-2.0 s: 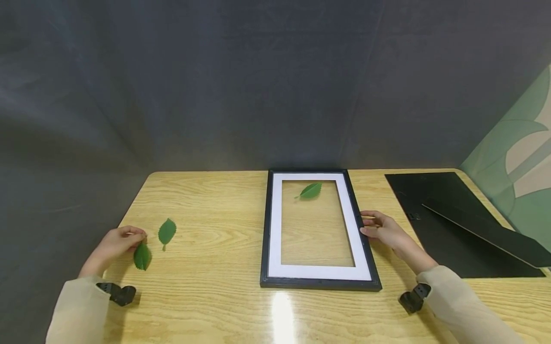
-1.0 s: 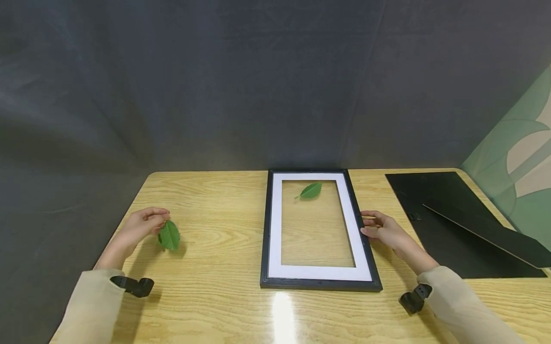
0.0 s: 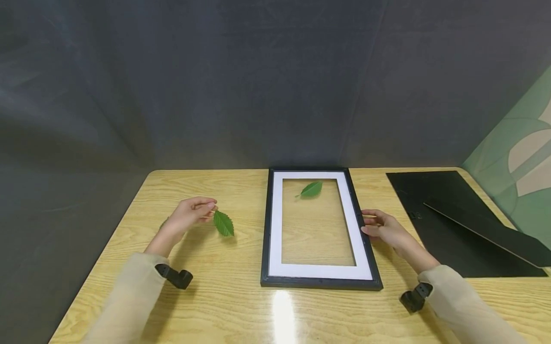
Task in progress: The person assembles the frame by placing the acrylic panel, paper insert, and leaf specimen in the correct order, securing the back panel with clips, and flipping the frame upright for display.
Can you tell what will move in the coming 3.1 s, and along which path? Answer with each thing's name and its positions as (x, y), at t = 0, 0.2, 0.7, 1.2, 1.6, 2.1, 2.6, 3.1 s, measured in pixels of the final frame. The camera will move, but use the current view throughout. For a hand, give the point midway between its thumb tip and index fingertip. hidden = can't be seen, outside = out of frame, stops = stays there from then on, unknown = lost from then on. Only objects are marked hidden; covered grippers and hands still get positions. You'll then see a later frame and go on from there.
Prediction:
green leaf: (224, 224) (235, 219) (255, 216) (268, 214) (272, 213) (277, 214) (290, 206) (298, 203)
left hand: (221, 203) (228, 202) (246, 199) (260, 197) (266, 195) (276, 191) (283, 188) (288, 190)

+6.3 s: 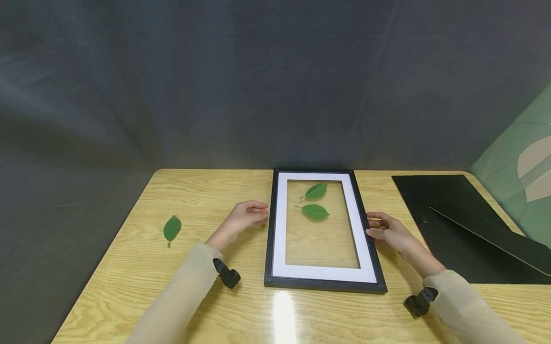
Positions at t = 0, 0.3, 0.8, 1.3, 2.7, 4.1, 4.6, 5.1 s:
green leaf: (172, 228) (172, 228) (172, 228) (172, 228) (182, 223) (199, 222) (221, 216) (252, 207)
left hand: (273, 211) (251, 215) (210, 217) (182, 222) (185, 228) (193, 233) (215, 224) (246, 215)

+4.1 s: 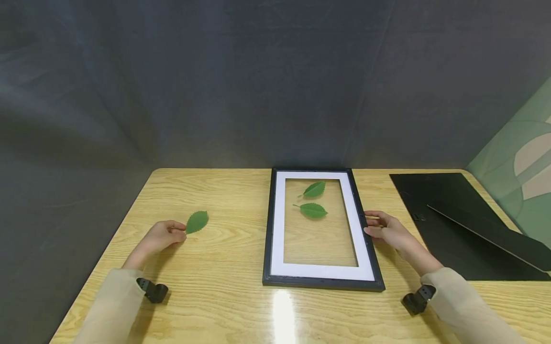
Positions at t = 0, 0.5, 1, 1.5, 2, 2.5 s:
green leaf: (197, 222) (219, 215) (250, 206) (280, 213) (302, 222) (314, 227)
left hand: (191, 232) (213, 223) (244, 214) (274, 219) (296, 226) (307, 229)

